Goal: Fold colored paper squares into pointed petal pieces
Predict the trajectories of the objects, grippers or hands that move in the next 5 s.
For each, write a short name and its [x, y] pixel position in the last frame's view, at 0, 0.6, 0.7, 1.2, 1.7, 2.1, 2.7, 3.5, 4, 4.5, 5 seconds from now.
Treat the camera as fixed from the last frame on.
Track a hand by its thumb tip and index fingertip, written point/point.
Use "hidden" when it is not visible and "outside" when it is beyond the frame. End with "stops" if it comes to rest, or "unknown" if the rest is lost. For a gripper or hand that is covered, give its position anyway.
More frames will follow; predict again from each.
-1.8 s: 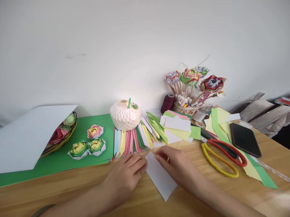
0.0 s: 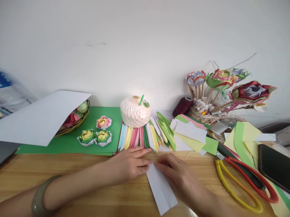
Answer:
white paper piece: [161, 189] [156, 181] [155, 173] [153, 170] [152, 168] [151, 168] [152, 168] [158, 192] stops
left hand: [147, 168]/[151, 168] [145, 166]/[153, 165] [146, 168]/[151, 164] [145, 192]/[143, 194] [146, 190]/[147, 193] [147, 191]/[153, 187] [150, 188]/[147, 192] [148, 180]/[151, 176] [144, 176]/[153, 171] stops
right hand: [161, 169]/[154, 167] [169, 193]/[162, 201] [165, 186]/[157, 190] [160, 185]/[157, 191] [158, 178]/[162, 185] [158, 178]/[160, 184] [159, 176]/[159, 179] [163, 173]/[160, 179] [161, 167]/[156, 167] [163, 168]/[160, 169] [161, 169]/[157, 171]

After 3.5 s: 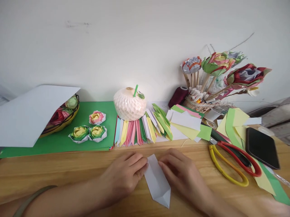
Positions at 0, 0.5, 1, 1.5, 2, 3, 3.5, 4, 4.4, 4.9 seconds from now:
white paper piece: [157, 180] [158, 178] [157, 178] [157, 178] [157, 178] [156, 181] [157, 181] [157, 173] [152, 163] [150, 161]
left hand: [147, 170]/[150, 166] [143, 167]/[151, 161] [142, 166]/[150, 161] [142, 167]/[150, 161] [142, 167]/[150, 161] [142, 166]/[152, 162] [143, 166]/[152, 161] [142, 170]/[148, 163] [143, 166]/[141, 169] [139, 166]/[136, 172]
right hand: [161, 162]/[158, 168] [159, 156]/[155, 157] [161, 157]/[159, 159] [159, 158]/[156, 160] [159, 157]/[158, 156] [160, 168]/[151, 163] [161, 168]/[152, 164] [183, 175]/[172, 170] [169, 165]/[163, 164] [165, 167]/[160, 165]

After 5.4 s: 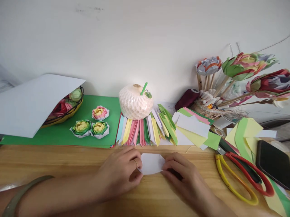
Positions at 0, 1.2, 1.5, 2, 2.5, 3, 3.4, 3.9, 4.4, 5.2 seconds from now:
white paper piece: [152, 163] [153, 160] [153, 159] [153, 159] [152, 160] [152, 160] [154, 158] [152, 160] [148, 174] [153, 164]
left hand: [140, 167]/[139, 170] [140, 160]/[141, 166] [141, 159]/[140, 164] [142, 160]/[140, 165] [141, 159]/[140, 164] [138, 158]/[141, 161] [150, 165]/[153, 165] [140, 163]/[141, 166] [139, 163]/[146, 156] [146, 167]/[144, 165]
right hand: [165, 168]/[163, 173] [164, 164]/[164, 171] [163, 162]/[163, 171] [163, 162]/[163, 170] [164, 163]/[164, 170] [166, 173]/[156, 167] [166, 178]/[154, 166] [173, 178]/[160, 170] outside/[146, 209] [165, 171]/[158, 160]

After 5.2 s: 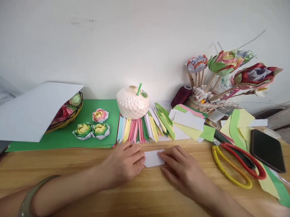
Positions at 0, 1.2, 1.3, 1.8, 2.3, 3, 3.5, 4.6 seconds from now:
left hand: [146, 161]/[145, 160] [143, 155]/[144, 160] [143, 156]/[143, 160] [145, 157]/[144, 160] [144, 153]/[143, 159] [143, 152]/[142, 158] [145, 164]/[153, 158] [139, 155]/[141, 160]
right hand: [164, 164]/[158, 154] [166, 157]/[163, 163] [166, 157]/[163, 162] [167, 155]/[164, 161] [166, 155]/[165, 160] [168, 157]/[159, 156] [167, 159]/[159, 156] [168, 171]/[159, 161]

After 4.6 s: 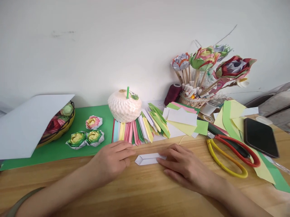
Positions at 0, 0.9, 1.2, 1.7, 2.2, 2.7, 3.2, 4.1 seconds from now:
white paper piece: [150, 159] [149, 162] [149, 163] [146, 166] [151, 167] [152, 160] [153, 153] [152, 118]
left hand: [132, 158]/[136, 162] [142, 159]/[142, 163] [139, 158]/[139, 161] [144, 163]/[141, 166] [149, 165]/[148, 179] [141, 156]/[143, 171] [138, 152]/[139, 164] [139, 156]/[136, 167]
right hand: [164, 169]/[155, 161] [159, 159]/[156, 165] [159, 159]/[155, 161] [153, 167]/[148, 166] [159, 166]/[154, 173] [160, 161]/[158, 169] [165, 154]/[169, 162] [188, 118]/[183, 116]

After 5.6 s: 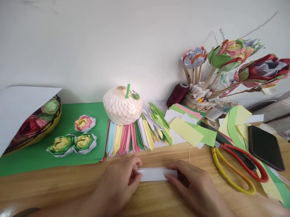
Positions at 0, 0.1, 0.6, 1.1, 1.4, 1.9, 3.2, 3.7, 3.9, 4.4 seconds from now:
white paper piece: [157, 174] [157, 174] [157, 174] [158, 174] [158, 174] [161, 174] [158, 180] [154, 183] [149, 184] [149, 170]
left hand: [136, 172]/[140, 170] [135, 173]/[139, 171] [135, 171]/[137, 174] [141, 170]/[150, 175] [147, 173]/[150, 173] [141, 186]/[149, 173] [129, 202]/[137, 185] [134, 195]/[139, 187] [136, 186]/[138, 180] [133, 164]/[139, 149]
right hand: [169, 173]/[167, 172] [169, 173]/[166, 170] [168, 170]/[166, 169] [170, 172]/[166, 165] [172, 171]/[166, 162] outside/[149, 181] outside/[146, 188] [171, 189]/[161, 175] [163, 176]/[160, 176] [161, 162]/[151, 157]

